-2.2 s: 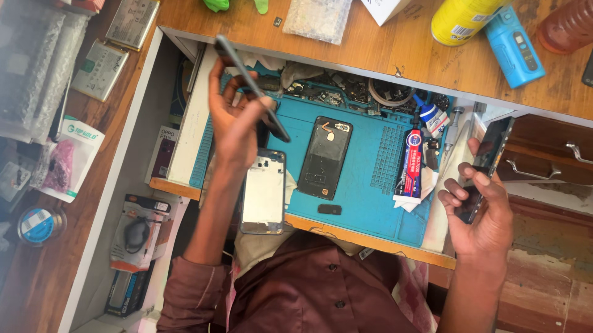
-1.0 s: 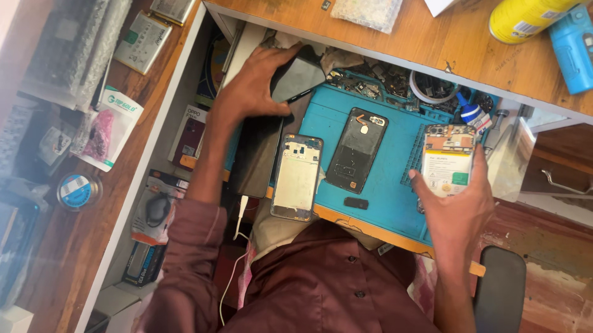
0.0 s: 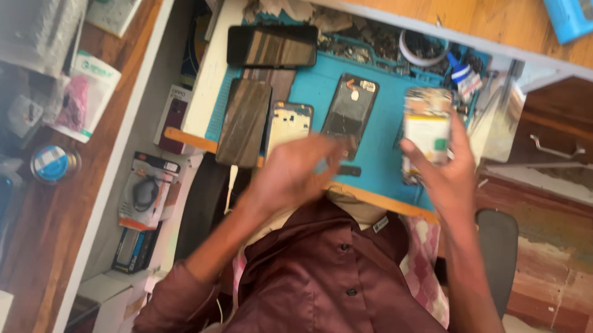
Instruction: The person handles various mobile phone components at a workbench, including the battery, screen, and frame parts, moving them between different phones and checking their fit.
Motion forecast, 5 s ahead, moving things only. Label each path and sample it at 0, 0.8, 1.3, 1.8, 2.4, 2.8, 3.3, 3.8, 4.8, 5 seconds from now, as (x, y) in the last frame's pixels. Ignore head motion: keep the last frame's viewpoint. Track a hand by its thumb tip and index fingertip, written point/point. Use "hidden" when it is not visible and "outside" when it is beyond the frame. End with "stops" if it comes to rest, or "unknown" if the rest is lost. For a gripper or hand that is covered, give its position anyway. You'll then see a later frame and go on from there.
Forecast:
opened phone with screen and exposed battery: (427, 135) (404, 143) (390, 136) (385, 134) stops
blue phone frame with silver plate: (288, 135) (288, 135) (288, 135) (288, 135) (277, 150) (277, 146) (303, 148) (313, 144) (287, 126) (289, 125)
left hand: (336, 163)/(343, 148) (310, 186)/(315, 178) (313, 178)/(320, 170) (310, 174)/(318, 165) (305, 176)/(316, 168) (288, 205)/(300, 201) (280, 181)/(282, 182) (335, 174)/(338, 172) (312, 147)/(319, 147) (313, 146)/(319, 146)
right hand: (406, 146)/(440, 106) (393, 153)/(434, 120) (386, 147)/(423, 118) (363, 150)/(385, 134) (285, 133)/(290, 128) (290, 125)/(293, 114) (319, 124)/(323, 109) (326, 128)/(328, 110) (327, 119)/(338, 93) (329, 120)/(330, 102)

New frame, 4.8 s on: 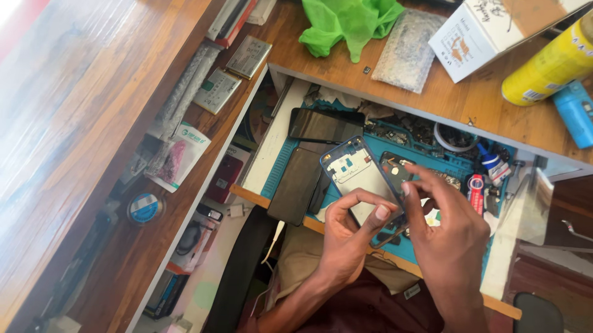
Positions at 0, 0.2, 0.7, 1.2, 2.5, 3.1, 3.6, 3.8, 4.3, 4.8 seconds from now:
blue phone frame with silver plate: (363, 190) (364, 189) (375, 188) (379, 187) (388, 192) (386, 193) (385, 193) (391, 193) (383, 187) (385, 185)
left hand: (389, 209)/(392, 209) (389, 208)/(392, 209) (401, 212)/(404, 213) (410, 214)/(412, 213) (423, 232)/(421, 232) (421, 232)/(420, 232) (414, 220)/(415, 220) (417, 218)/(418, 218) (399, 195)/(411, 198) (404, 194)/(416, 184)
right hand: (403, 189)/(413, 170) (405, 189)/(406, 176) (409, 191)/(414, 174) (411, 192)/(420, 177) (408, 171)/(422, 160) (409, 173)/(417, 157) (411, 178)/(414, 156) (414, 173)/(419, 154) (417, 210)/(420, 197) (419, 207)/(416, 194)

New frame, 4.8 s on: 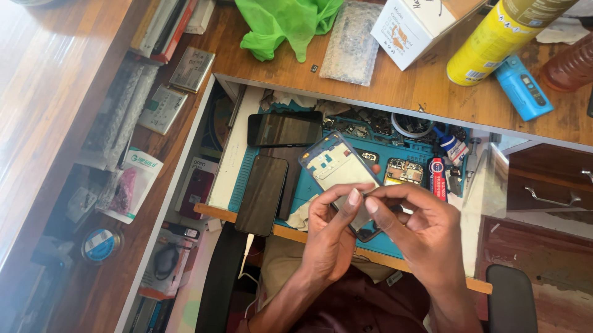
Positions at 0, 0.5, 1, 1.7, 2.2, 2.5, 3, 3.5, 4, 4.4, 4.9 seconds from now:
blue phone frame with silver plate: (345, 185) (356, 193) (361, 195) (367, 201) (365, 207) (365, 212) (367, 216) (369, 217) (371, 215) stops
left hand: (356, 196)/(368, 183) (305, 182)/(316, 144) (307, 183)/(326, 146) (303, 184)/(334, 148) (307, 186)/(333, 153) (310, 187)/(334, 156) (311, 191)/(338, 158) (309, 192)/(340, 159) (315, 193)/(344, 160) (320, 189)/(346, 157) (335, 191)/(351, 157)
right hand: (372, 207)/(369, 193) (348, 200)/(350, 187) (353, 203)/(348, 194) (355, 203)/(349, 189) (353, 201)/(349, 188) (358, 202)/(350, 189) (355, 211)/(353, 194) (353, 210)/(353, 195) (357, 216)/(357, 203) stops

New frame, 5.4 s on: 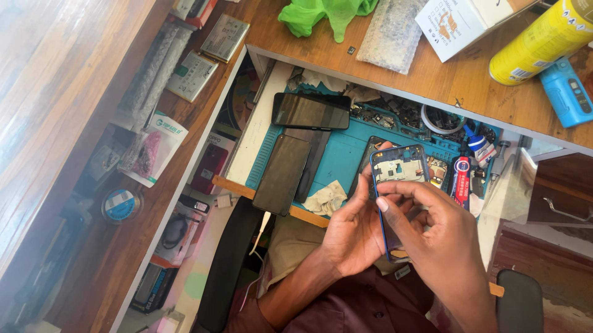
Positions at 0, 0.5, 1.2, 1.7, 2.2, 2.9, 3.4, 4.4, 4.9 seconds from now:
blue phone frame with silver plate: (403, 203) (403, 207) (387, 196) (373, 191) (339, 174) (343, 176) (345, 182) (338, 189) (337, 189)
left hand: (359, 176)/(383, 149) (350, 176)/(385, 153) (331, 166)/(366, 138) (317, 164)/(350, 135) (281, 155)/(309, 121) (289, 155)/(317, 124) (295, 158)/(323, 129) (287, 166)/(318, 137) (289, 167)/(321, 139)
right hand: (384, 207)/(386, 189) (385, 209)/(382, 194) (409, 188)/(423, 154) (415, 172)/(430, 140) (402, 206)/(431, 191) (421, 226)/(431, 204) (419, 226)/(424, 204) (413, 231)/(418, 208) (419, 233)/(421, 206)

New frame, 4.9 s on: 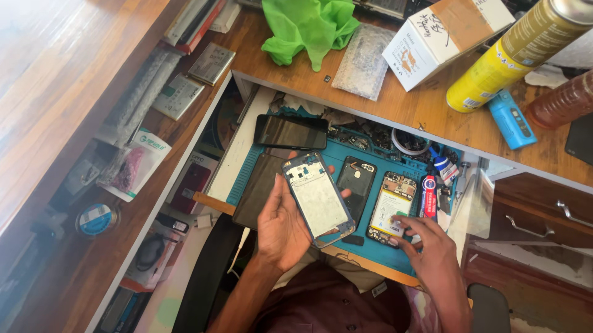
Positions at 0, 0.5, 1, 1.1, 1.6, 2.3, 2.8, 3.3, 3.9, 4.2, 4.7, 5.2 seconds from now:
opened phone with screen and exposed battery: (392, 209) (394, 206) (417, 205) (415, 199) (399, 196) (358, 192) (354, 191) (352, 192) (362, 197) (382, 196) (371, 196) (368, 198)
blue phone frame with silver plate: (318, 199) (321, 198) (308, 201) (313, 187) (345, 196) (333, 197) (334, 199) (336, 200) (340, 200) (354, 198) (351, 202) (349, 201)
left hand: (273, 178)/(303, 154) (271, 174)/(300, 147) (259, 165)/(288, 137) (263, 165)/(295, 138) (300, 166)/(329, 143) (309, 166)/(340, 145) (307, 166)/(337, 145) (312, 166)/(340, 147) (312, 170)/(341, 150) (310, 170)/(343, 152) (313, 173)/(348, 157) (330, 167)/(370, 176)
right hand: (396, 243)/(397, 217) (370, 217)/(407, 195) (402, 200)/(425, 193) (413, 201)/(430, 198) (416, 195)/(415, 166) (368, 190)/(372, 160) (362, 188)/(381, 157) (363, 187)/(380, 162) (374, 191)/(384, 177) (401, 182)/(396, 171) (398, 179)/(388, 166) (391, 182)/(386, 166)

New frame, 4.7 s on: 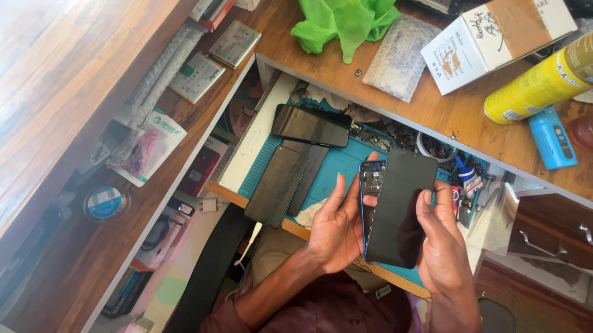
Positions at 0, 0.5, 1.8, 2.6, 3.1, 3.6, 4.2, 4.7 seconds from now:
opened phone with screen and exposed battery: (401, 208) (398, 210) (410, 211) (423, 209) (389, 213) (388, 214) (491, 203) (405, 207)
blue phone frame with silver plate: (372, 209) (369, 207) (376, 211) (386, 211) (363, 214) (362, 216) (355, 199) (323, 187)
left hand: (336, 174)/(373, 160) (353, 169)/(395, 182) (355, 172)/(401, 184) (353, 168)/(395, 160) (353, 168)/(391, 157) (351, 171)/(390, 159) (317, 161)/(357, 147) (285, 157)/(319, 140)
right hand: (429, 191)/(417, 174) (420, 193)/(414, 174) (436, 192)/(417, 176) (439, 193)/(437, 177) (397, 201)/(411, 184) (397, 206)/(416, 186) (492, 194)/(482, 181) (439, 186)/(402, 178)

